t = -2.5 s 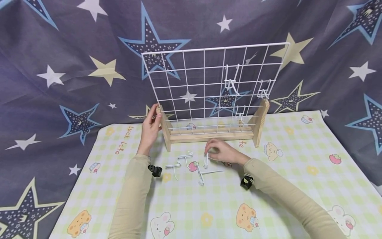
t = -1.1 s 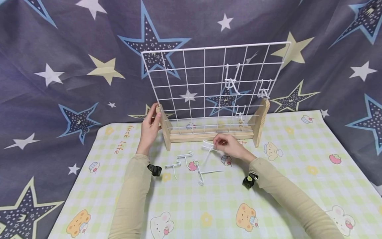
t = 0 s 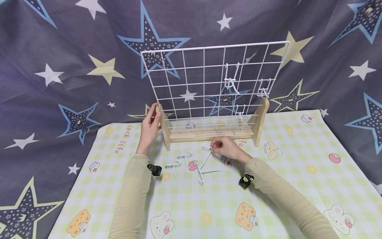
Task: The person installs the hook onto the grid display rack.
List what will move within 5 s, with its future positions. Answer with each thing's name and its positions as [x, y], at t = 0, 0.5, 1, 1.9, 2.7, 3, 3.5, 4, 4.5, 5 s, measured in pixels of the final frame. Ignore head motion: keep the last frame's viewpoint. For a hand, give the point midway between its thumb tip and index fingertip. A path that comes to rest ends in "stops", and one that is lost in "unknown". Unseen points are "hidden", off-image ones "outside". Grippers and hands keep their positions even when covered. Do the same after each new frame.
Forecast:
white wire hook: [208, 151] [211, 147] [213, 143] [214, 133] [211, 122] [210, 115] [211, 108] stops
right hand: [207, 149] [211, 145] [213, 141] [213, 130] [211, 119] [210, 113] [210, 105] [212, 102] [212, 105] [212, 109]

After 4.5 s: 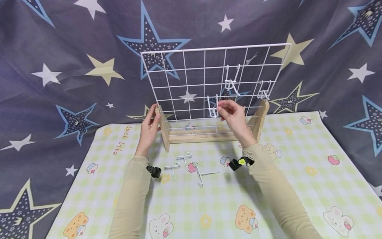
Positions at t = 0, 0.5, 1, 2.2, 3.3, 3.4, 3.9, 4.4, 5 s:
right hand: [212, 106] [212, 110] [212, 119] [201, 145] [194, 167] [194, 168] [194, 172] [197, 170] [199, 169]

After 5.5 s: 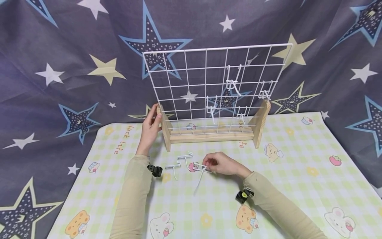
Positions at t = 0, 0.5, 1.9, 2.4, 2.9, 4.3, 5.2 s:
white wire hook: [201, 170] [202, 165] [199, 142] [191, 137] [190, 127] [196, 83] [196, 83]
right hand: [201, 167] [201, 162] [197, 145] [190, 141] [190, 130] [196, 87] [195, 93]

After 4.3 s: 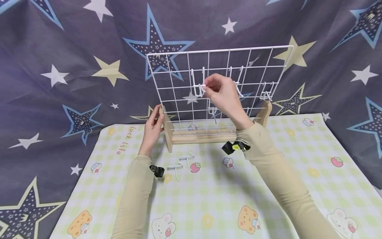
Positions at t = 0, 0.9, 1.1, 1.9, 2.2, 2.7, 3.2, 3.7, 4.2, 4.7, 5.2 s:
left hand: [157, 109] [157, 110] [158, 109] [158, 110] [155, 116] [158, 129] [160, 138] [161, 143] [163, 146] [170, 147] [178, 148]
right hand: [199, 88] [197, 93] [197, 105] [208, 114] [217, 116] [232, 115] [248, 118] [263, 116] [267, 108] [262, 104] [262, 104]

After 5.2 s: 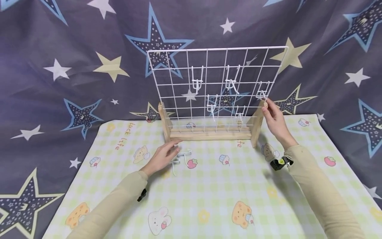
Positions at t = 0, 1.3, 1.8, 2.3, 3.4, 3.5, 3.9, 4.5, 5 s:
white wire hook: [184, 155] [184, 155] [185, 155] [186, 153] [185, 135] [186, 133] [184, 127] [187, 122] [186, 119]
left hand: [176, 145] [179, 150] [180, 152] [180, 151] [176, 135] [176, 133] [176, 125] [178, 121] [178, 116]

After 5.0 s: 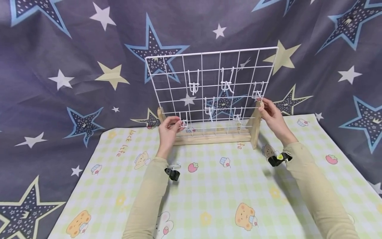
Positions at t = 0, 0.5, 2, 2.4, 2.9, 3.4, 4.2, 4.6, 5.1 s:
white wire hook: [175, 167] [175, 167] [175, 167] [175, 167] [175, 167] [175, 167] [173, 166] [173, 164] [172, 157]
left hand: [177, 120] [176, 117] [174, 122] [170, 130] [164, 137] [170, 151] [171, 163] [169, 160] [168, 151]

